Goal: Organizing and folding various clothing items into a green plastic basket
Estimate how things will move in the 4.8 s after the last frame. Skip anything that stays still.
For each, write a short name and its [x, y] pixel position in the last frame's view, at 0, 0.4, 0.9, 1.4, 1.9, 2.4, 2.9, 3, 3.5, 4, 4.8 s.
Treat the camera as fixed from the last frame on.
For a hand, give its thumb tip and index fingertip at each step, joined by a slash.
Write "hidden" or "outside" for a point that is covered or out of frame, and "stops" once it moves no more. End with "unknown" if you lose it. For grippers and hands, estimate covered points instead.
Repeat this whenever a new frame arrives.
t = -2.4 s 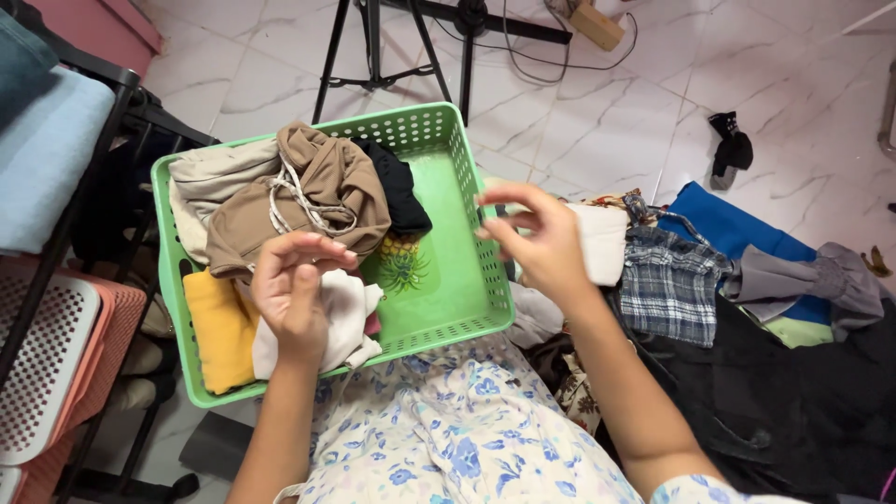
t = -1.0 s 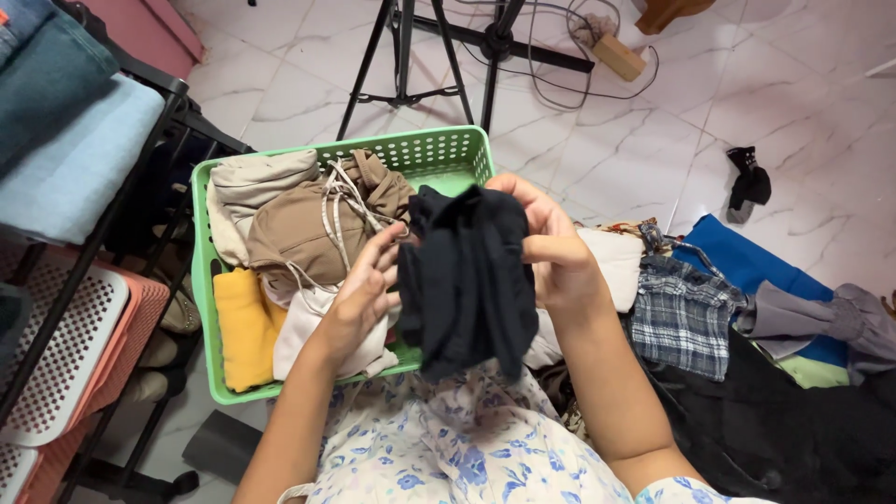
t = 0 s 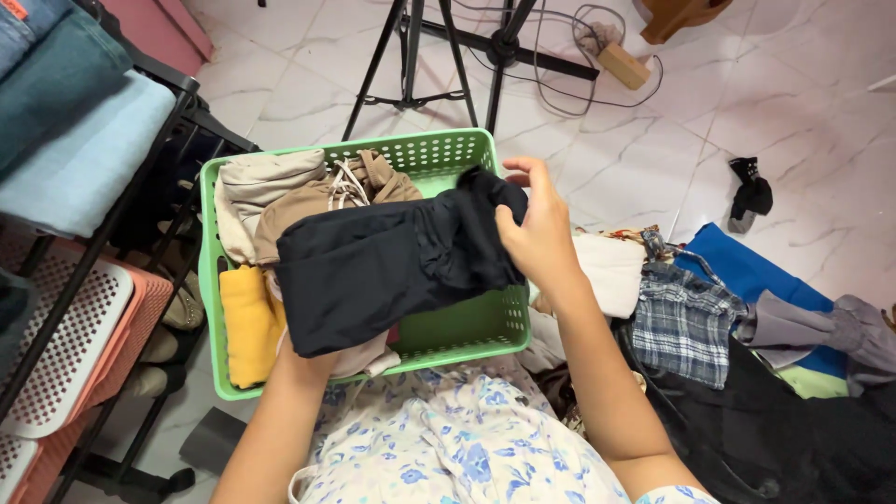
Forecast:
black garment: [392, 263] [379, 261] [384, 261] [390, 265] [361, 274] [385, 264] [607, 132] [573, 170] [543, 280] [549, 270] [551, 268]
left hand: [329, 273]/[360, 250] [307, 273]/[347, 252] [297, 272]/[346, 256] [299, 244]/[374, 228] [283, 243]/[366, 222] [359, 277]/[372, 248] [314, 264]/[367, 221] [312, 260]/[368, 221] [306, 253]/[364, 223] [307, 251]/[365, 223] [313, 261]/[370, 221]
right hand: [498, 206]/[506, 164] [471, 237]/[500, 169] [478, 238]/[499, 172] [475, 242]/[480, 201] [401, 276]/[373, 197] [418, 268]/[426, 210] [577, 168]/[620, 129] [564, 194]/[586, 157] [510, 272]/[495, 253] [533, 253]/[513, 232] [406, 230]/[422, 180]

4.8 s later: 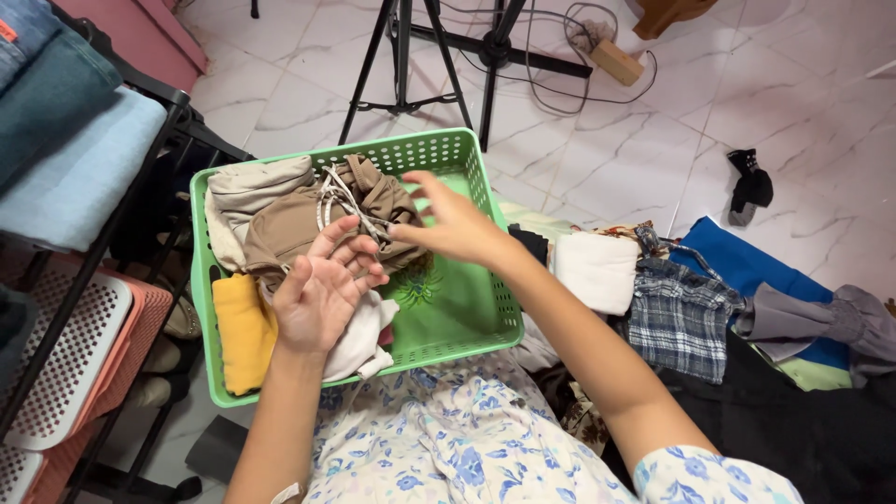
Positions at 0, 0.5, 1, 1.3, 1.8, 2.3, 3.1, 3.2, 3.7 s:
brown drawstring garment: [325, 217] [311, 226] [426, 219] [434, 277] [416, 251] [372, 239] [430, 267] [473, 242] [630, 268]
left hand: [297, 259]/[356, 219] [335, 278]/[382, 229] [313, 261]/[324, 230] [309, 254]/[358, 228] [371, 276]/[394, 249] [336, 248]/[386, 236] [374, 289]/[375, 236] [356, 277]/[372, 228] [340, 269]/[368, 230]
right hand: [392, 227]/[408, 177] [357, 218]/[375, 211] [464, 206]/[461, 162] [485, 222]/[465, 183] [477, 214]/[480, 161] [398, 313]/[359, 260] [441, 290]/[434, 238] [476, 265]/[472, 211] [638, 291]/[634, 237]

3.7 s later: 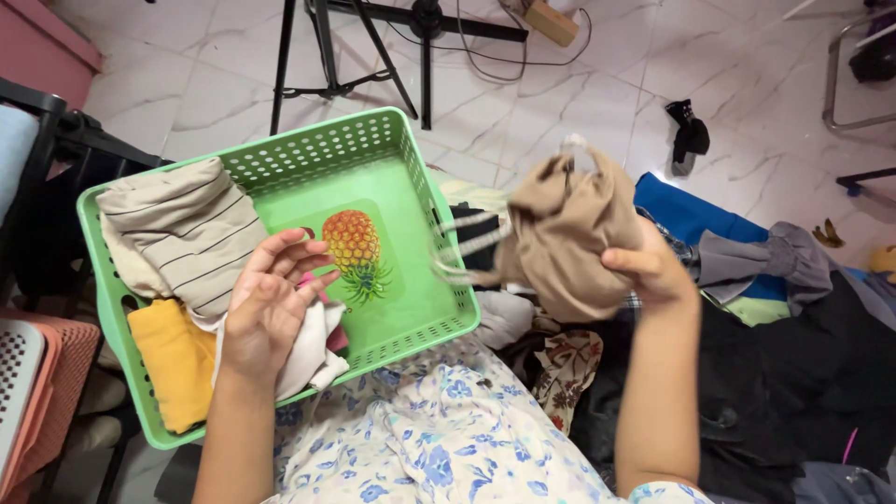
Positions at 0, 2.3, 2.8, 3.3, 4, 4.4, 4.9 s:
brown drawstring garment: [574, 235] [518, 354] stops
beige striped garment: [189, 235] [189, 235] [189, 235] [197, 242] [576, 162] [601, 273] [548, 309]
left hand: [268, 279]/[299, 232] [267, 282]/[272, 225] [286, 288]/[310, 306] [294, 309]/[320, 321] [262, 303]/[307, 249] [274, 311]/[313, 250] [288, 309]/[320, 249]

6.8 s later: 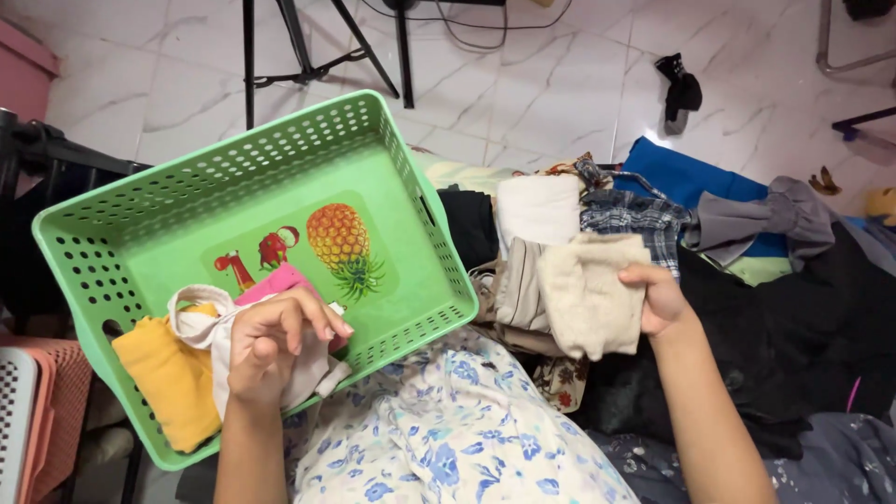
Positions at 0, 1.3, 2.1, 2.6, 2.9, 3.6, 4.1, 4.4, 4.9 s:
cream folded garment: [594, 294] [543, 379] stops
off-white top: [287, 357] [236, 355] [314, 256] [309, 261] [304, 261] [215, 264] [283, 315] [285, 267] [271, 309]
left hand: [255, 351]/[295, 359] [369, 464]/[406, 428] [243, 330]/[234, 232] [252, 285]/[255, 256] [243, 295]/[252, 247] [226, 329]/[110, 256] [134, 360]/[179, 315] [184, 347]/[156, 359] [172, 439]/[174, 324]
right hand: [610, 272]/[579, 248] [244, 389]/[226, 322] [329, 263]/[306, 171] [309, 271]/[302, 164] [325, 270]/[296, 173] [268, 373]/[260, 273] [291, 226]/[272, 235] [284, 185]/[264, 200] [267, 210]/[256, 223]

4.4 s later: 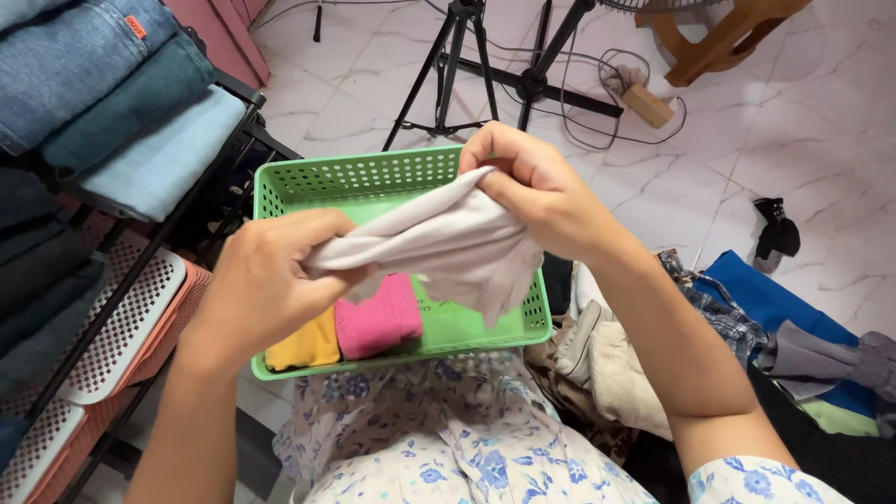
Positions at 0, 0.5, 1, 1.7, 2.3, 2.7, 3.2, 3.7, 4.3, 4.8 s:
off-white top: [437, 245] [411, 275] [386, 285] [376, 279] [384, 278] [392, 273] [390, 257] [385, 244] [368, 269] [367, 273]
left hand: [367, 269]/[348, 270] [327, 335]/[360, 255] [329, 273]/[333, 253] [293, 242]/[313, 194] [289, 283]/[322, 256] [328, 329]/[333, 322] [303, 270]/[305, 234] [324, 270]/[313, 257] [382, 315]/[356, 249] [371, 360]/[372, 275]
right hand: [480, 180]/[465, 186] [457, 195]/[444, 202] [452, 269]/[414, 220] [419, 263]/[411, 255] [450, 278]/[439, 275] [474, 311]/[463, 313] [467, 216]/[454, 185] [397, 306]/[369, 245] [359, 297]/[356, 305] [382, 304]/[389, 308]

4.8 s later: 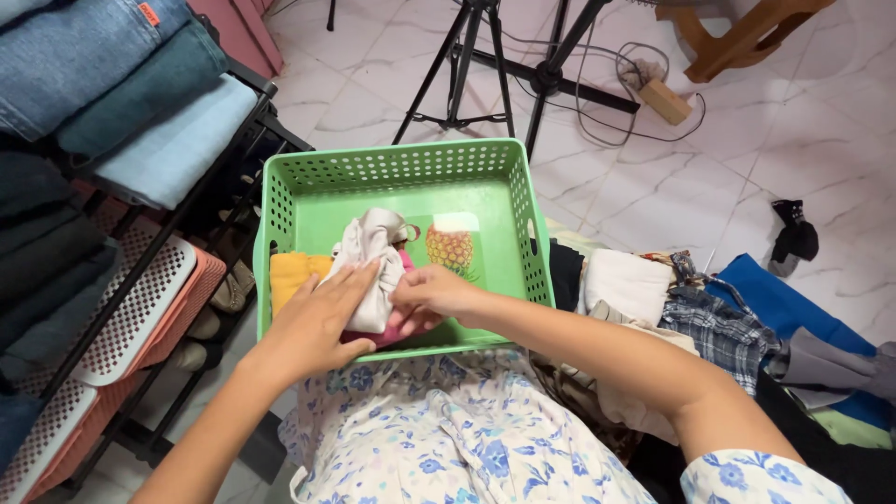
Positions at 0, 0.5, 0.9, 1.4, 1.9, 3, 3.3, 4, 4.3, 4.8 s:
off-white top: [371, 263] [377, 269] [372, 261] [385, 262] [229, 228] [174, 253] [202, 232] [289, 196] [260, 223] [347, 221]
pink folded garment: [392, 325] [392, 325] [392, 325] [392, 325] [376, 302] [328, 313] [427, 257] [683, 407] [672, 412] [672, 412]
yellow folded garment: [294, 283] [294, 283] [294, 283] [294, 283] [294, 283] [277, 304] [379, 230] [632, 385] stops
left hand: [373, 350]/[376, 265] [366, 346]/[362, 273] [340, 323]/[367, 277] [362, 316]/[391, 277] [182, 227]/[177, 213] [103, 287]/[98, 263] [126, 266]/[126, 235] [221, 212]/[242, 175] [204, 220]/[192, 206] [390, 238]/[352, 213]
right hand: [385, 295]/[392, 299] [395, 261]/[417, 279] [387, 285]/[386, 282] [395, 300]/[390, 290] [393, 295]/[378, 247] [342, 307]/[343, 294] [447, 268]/[437, 247] [685, 416]/[660, 364] [618, 316]/[616, 261] [528, 264]/[525, 210]

